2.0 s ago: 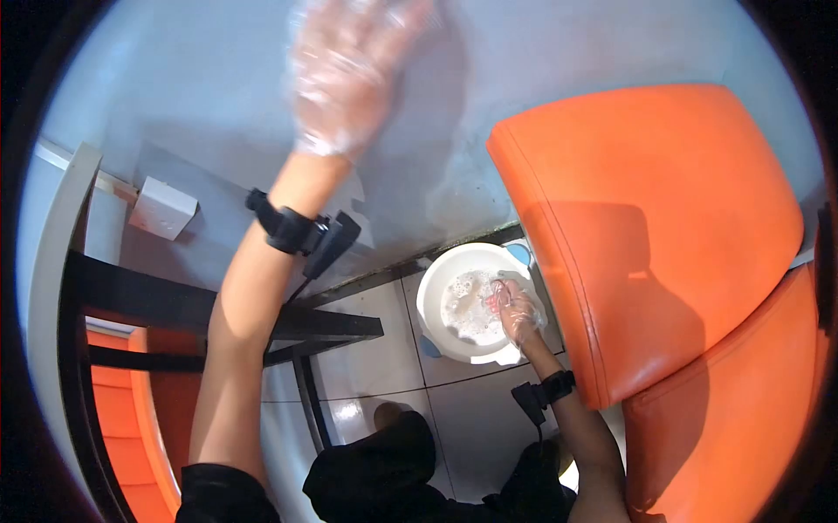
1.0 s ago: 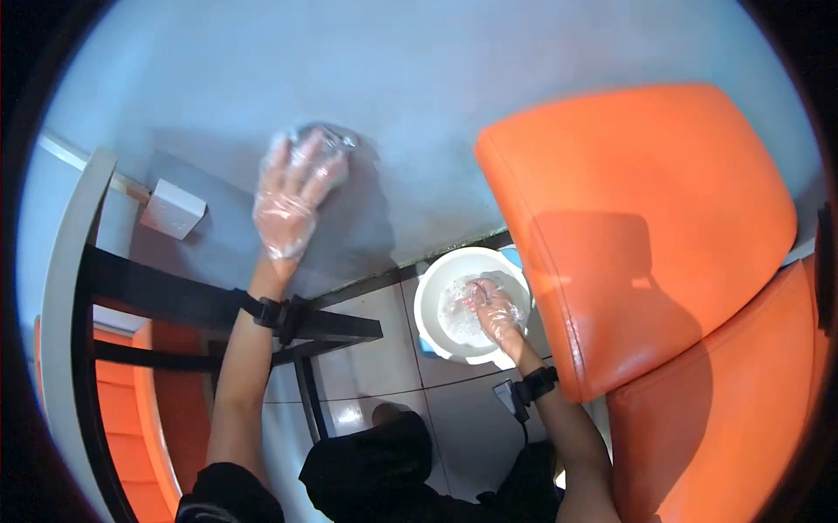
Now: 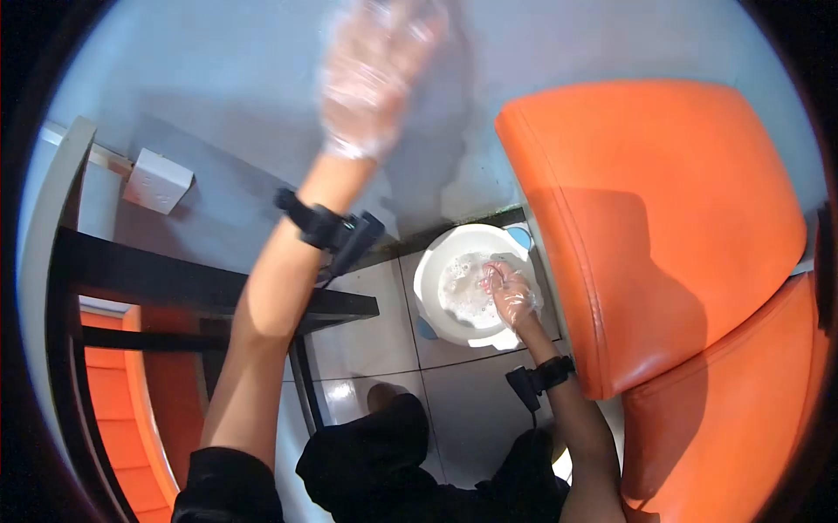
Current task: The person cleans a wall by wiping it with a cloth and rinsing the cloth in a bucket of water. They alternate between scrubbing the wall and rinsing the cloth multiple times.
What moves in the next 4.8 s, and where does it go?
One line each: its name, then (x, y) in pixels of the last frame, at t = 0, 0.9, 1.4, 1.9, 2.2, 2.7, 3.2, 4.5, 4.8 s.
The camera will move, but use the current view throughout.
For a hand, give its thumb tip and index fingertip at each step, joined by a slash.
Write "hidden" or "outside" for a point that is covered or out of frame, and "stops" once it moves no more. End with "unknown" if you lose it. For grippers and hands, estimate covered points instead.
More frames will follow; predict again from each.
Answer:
grey-and-white striped cloth: (399, 24) (476, 195) (453, 128) (475, 183) (450, 143) (478, 225) (460, 253) (474, 173) (471, 176)
left hand: (407, 67)/(437, 25) (475, 217)/(487, 199) (446, 163)/(466, 147) (463, 209)/(480, 190) (456, 181)/(467, 154) (470, 239)/(481, 219) (452, 282)/(449, 253) (428, 266)/(434, 256) (430, 269)/(435, 257)
right hand: (491, 272)/(486, 270) (494, 287)/(489, 283) (492, 285)/(488, 282) (493, 288)/(489, 284) (493, 284)/(487, 279) (486, 261)/(496, 239) (457, 259)/(474, 236) (477, 163)/(494, 168) (478, 166)/(486, 161)

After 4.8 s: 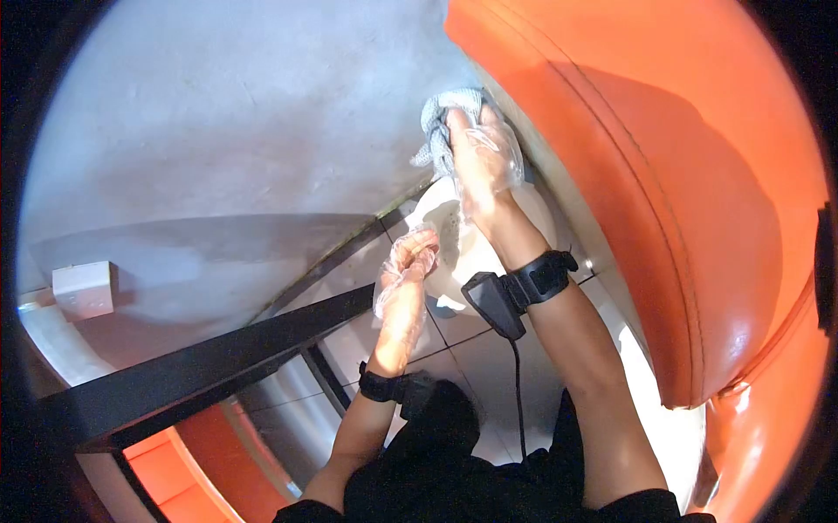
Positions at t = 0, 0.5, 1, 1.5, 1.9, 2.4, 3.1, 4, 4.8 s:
grey-and-white striped cloth: (448, 122) (450, 121) (468, 135) (478, 146) (479, 144) (440, 137) (388, 140) (341, 174) (459, 127)
left hand: (429, 253)/(431, 237) (426, 253)/(429, 237) (423, 257)/(426, 241) (424, 254)/(428, 239) (424, 253)/(427, 240) (424, 256)/(425, 241) (419, 256)/(420, 242) (348, 206)/(334, 172) (445, 158)/(476, 131)
right hand: (454, 106)/(462, 96) (458, 106)/(467, 100) (468, 122)/(479, 133) (479, 130)/(477, 147) (497, 127)/(486, 141) (424, 128)/(457, 123) (388, 168)/(394, 144) (501, 214)/(498, 177) (511, 238)/(508, 216)

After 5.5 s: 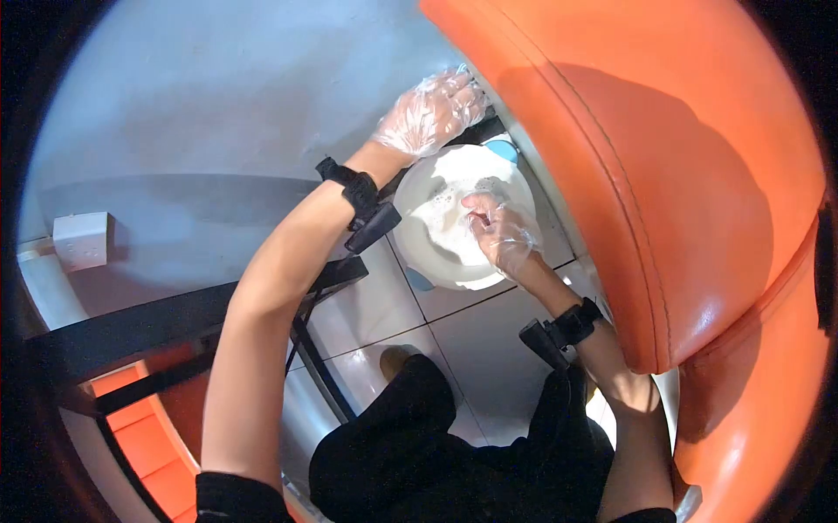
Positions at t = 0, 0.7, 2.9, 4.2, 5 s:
grey-and-white striped cloth: (465, 92) (451, 129) (364, 180) (411, 142) (440, 205)
left hand: (458, 117)/(478, 98) (451, 149)/(461, 136) (363, 188)/(359, 183) (414, 153)/(426, 140) (423, 190)/(433, 184)
right hand: (472, 222)/(466, 206) (477, 215)/(471, 201) (475, 215)/(468, 205) (472, 214)/(467, 204) (440, 194)/(445, 184)

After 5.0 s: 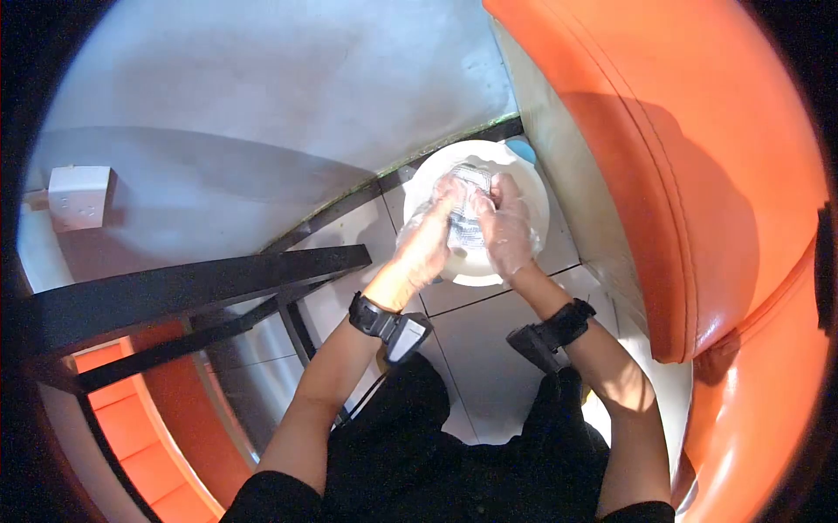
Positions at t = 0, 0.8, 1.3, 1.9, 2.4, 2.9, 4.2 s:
grey-and-white striped cloth: (469, 203) (360, 9) (454, 96) (482, 121) (484, 102) (409, 55) (438, 171)
left hand: (456, 186)/(463, 181) (382, 30)/outside (444, 113)/(472, 94) (480, 138)/(488, 127) (478, 120)/(495, 108) (402, 95)/(429, 71) (440, 188)/(431, 163)
right hand: (471, 192)/(475, 182) (493, 183)/(484, 175) (506, 191)/(497, 186) (513, 193)/(500, 191) (502, 187)/(492, 189) (504, 189)/(496, 188) (489, 205)/(490, 197)

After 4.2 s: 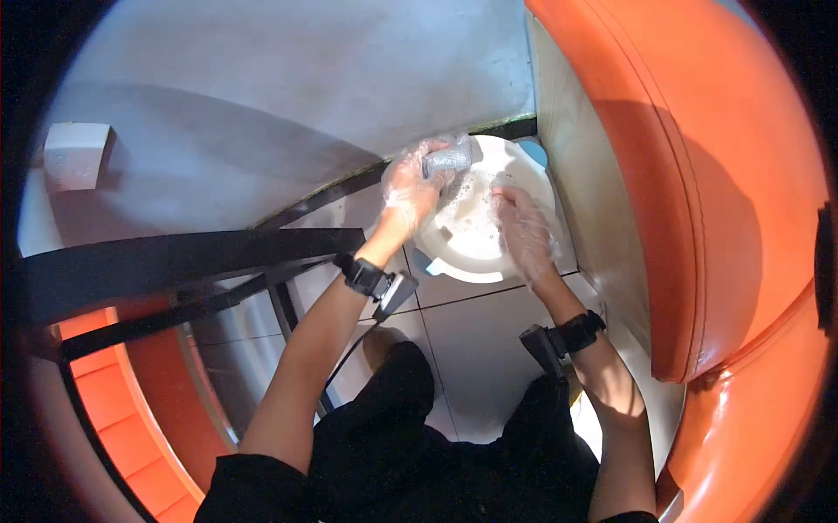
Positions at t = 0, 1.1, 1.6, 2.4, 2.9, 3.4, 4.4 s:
grey-and-white striped cloth: (448, 160) (482, 216) (498, 209) (478, 206) (457, 201) (456, 207) (467, 209)
left hand: (448, 177)/(442, 151) (487, 226)/(488, 204) (489, 236)/(491, 205) (487, 216)/(465, 178) (469, 199)/(466, 182) (458, 189)/(438, 194) (438, 208)/(428, 181)
right hand: (497, 199)/(498, 192) (493, 218)/(526, 196) (492, 193)/(513, 182) (498, 189)/(480, 178) (483, 190)/(473, 196) (496, 194)/(473, 199) (481, 198)/(474, 188)

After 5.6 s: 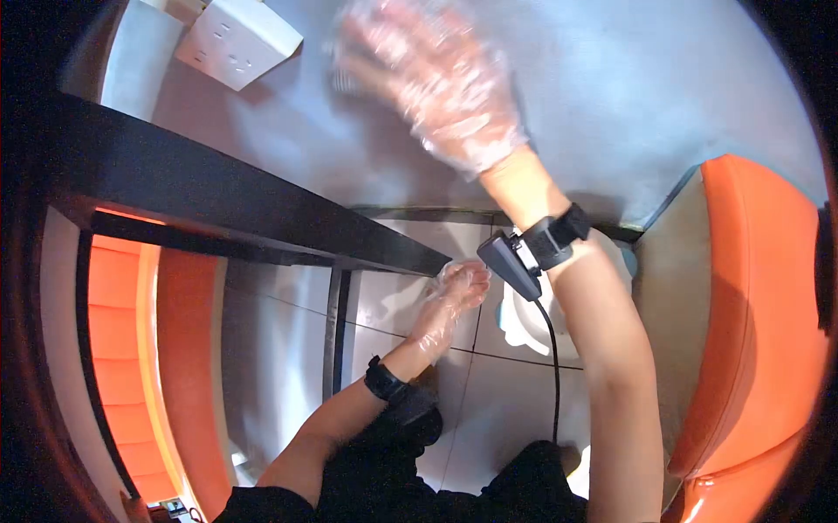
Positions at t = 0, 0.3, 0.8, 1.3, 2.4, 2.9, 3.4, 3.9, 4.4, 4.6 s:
grey-and-white striped cloth: (373, 46) (442, 193) (425, 18) (492, 181) (495, 190) (531, 208) outside (542, 83) (549, 158) (556, 124)
left hand: (462, 268)/(476, 264) (448, 272)/(457, 269) (478, 258)/(488, 257) (470, 272)/(478, 270) (472, 270)/(482, 271) (531, 210)/(519, 181) outside (525, 102)/(575, 73) (555, 172)/(599, 161) (538, 135)/(584, 124)
right hand: (409, 86)/(346, 62) (453, 214)/(426, 192) (457, 74)/(412, 28) (501, 201)/(484, 174) (521, 191)/(503, 178) (525, 253)/(546, 206) (605, 230)/(612, 201) (606, 268)/(607, 241) (604, 263)/(604, 242) (606, 269)/(604, 247)

